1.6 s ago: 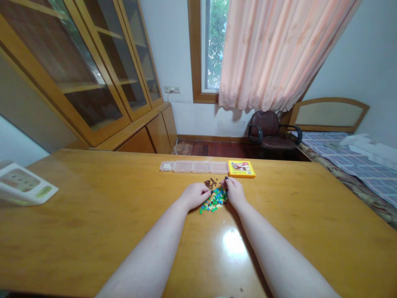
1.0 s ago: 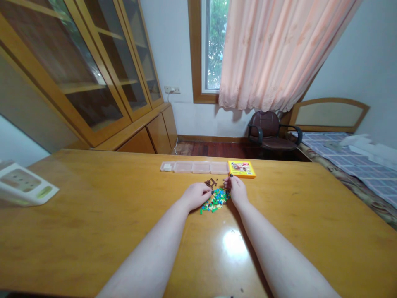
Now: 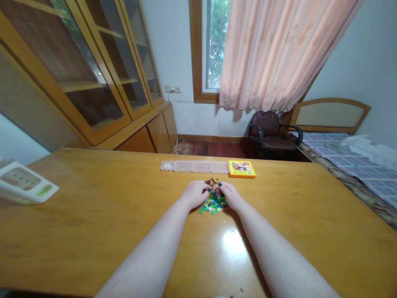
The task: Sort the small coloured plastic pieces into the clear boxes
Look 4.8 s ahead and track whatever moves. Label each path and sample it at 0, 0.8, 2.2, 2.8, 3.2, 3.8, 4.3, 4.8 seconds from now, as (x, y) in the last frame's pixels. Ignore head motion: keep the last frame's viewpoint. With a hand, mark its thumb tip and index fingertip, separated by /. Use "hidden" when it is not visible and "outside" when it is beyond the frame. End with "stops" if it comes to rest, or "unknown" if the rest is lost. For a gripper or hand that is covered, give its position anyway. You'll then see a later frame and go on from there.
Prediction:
left hand: (208, 192)/(214, 191) (208, 193)/(212, 192) (205, 191)/(212, 184) (208, 195)/(216, 193) (210, 197)/(215, 197) (210, 196)/(214, 196) (209, 191)/(208, 195) (211, 199)/(217, 198)
right hand: (218, 185)/(215, 193) (220, 184)/(218, 190) (213, 192)/(209, 190) (217, 185)/(217, 191) (216, 187)/(218, 195) (216, 187)/(219, 195) (220, 183)/(221, 194) (222, 181)/(221, 192)

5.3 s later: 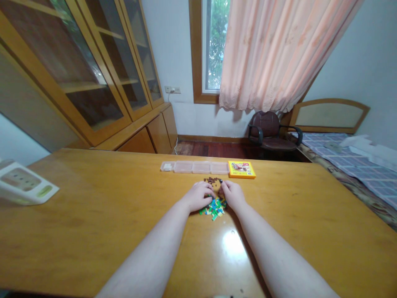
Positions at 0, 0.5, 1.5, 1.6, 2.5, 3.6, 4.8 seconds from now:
left hand: (211, 199)/(216, 199) (212, 201)/(218, 201) (213, 203)/(218, 202) (213, 203)/(217, 202) (216, 205)/(221, 202) (209, 191)/(212, 188) (210, 188)/(211, 191)
right hand: (222, 182)/(221, 193) (221, 183)/(220, 191) (219, 184)/(221, 194) (219, 184)/(221, 195) (222, 181)/(223, 193) (220, 184)/(221, 194) (215, 189)/(215, 194)

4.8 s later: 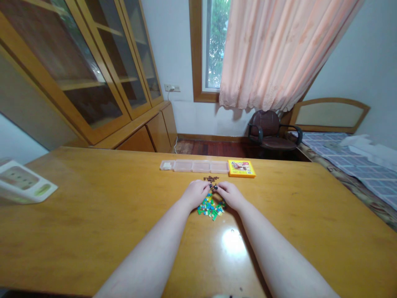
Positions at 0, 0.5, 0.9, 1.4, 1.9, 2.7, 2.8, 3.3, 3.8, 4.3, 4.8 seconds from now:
left hand: (210, 187)/(211, 190) (210, 187)/(210, 190) (212, 191)/(216, 190) (212, 191)/(215, 190) (210, 188)/(211, 191) (210, 195)/(216, 195) (210, 198)/(217, 198) (208, 194)/(217, 195) (209, 199)/(217, 205) (211, 199)/(220, 203) (213, 202)/(219, 212)
right hand: (215, 188)/(215, 193) (223, 181)/(220, 186) (219, 183)/(216, 185) (218, 183)/(216, 187) (219, 183)/(218, 190) (223, 182)/(222, 192) (227, 179)/(225, 189) (227, 190)/(227, 193) (224, 193)/(228, 206) (228, 186)/(227, 194) (223, 194)/(223, 202)

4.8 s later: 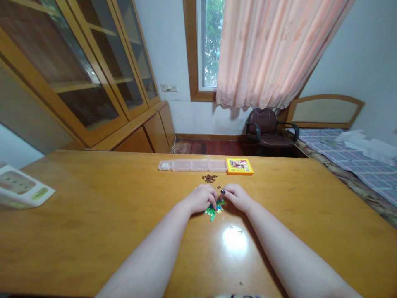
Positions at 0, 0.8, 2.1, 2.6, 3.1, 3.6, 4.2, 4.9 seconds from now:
left hand: (212, 200)/(218, 210) (208, 194)/(215, 200) (206, 189)/(211, 185) (207, 189)/(212, 185) (205, 187)/(210, 185) stops
right hand: (222, 192)/(222, 200) (220, 194)/(220, 202) (221, 187)/(218, 186) (219, 193)/(216, 198) (220, 192)/(222, 202) (219, 195)/(221, 205) (218, 197)/(221, 207) (222, 186)/(219, 191)

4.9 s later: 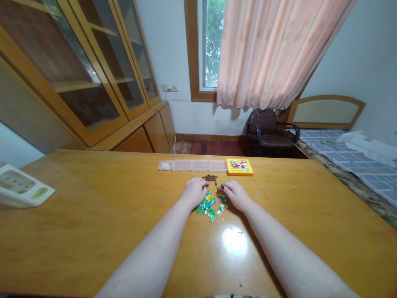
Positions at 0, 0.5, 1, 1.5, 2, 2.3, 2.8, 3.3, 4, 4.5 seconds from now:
right hand: (222, 187)/(220, 192) (221, 188)/(219, 191) (220, 192)/(215, 190) (220, 190)/(216, 191) (220, 207)/(212, 209) (220, 210)/(211, 211) (218, 213)/(210, 214) unknown

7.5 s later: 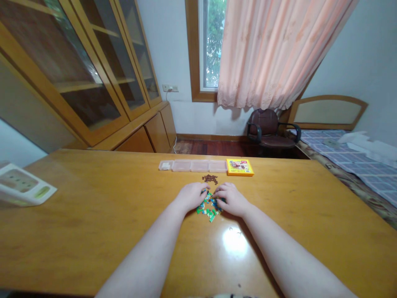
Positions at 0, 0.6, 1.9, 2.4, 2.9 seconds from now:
left hand: (206, 194)/(209, 192) (209, 201)/(213, 198) (211, 202)/(210, 200) (202, 193)/(202, 195) (207, 197)/(210, 196)

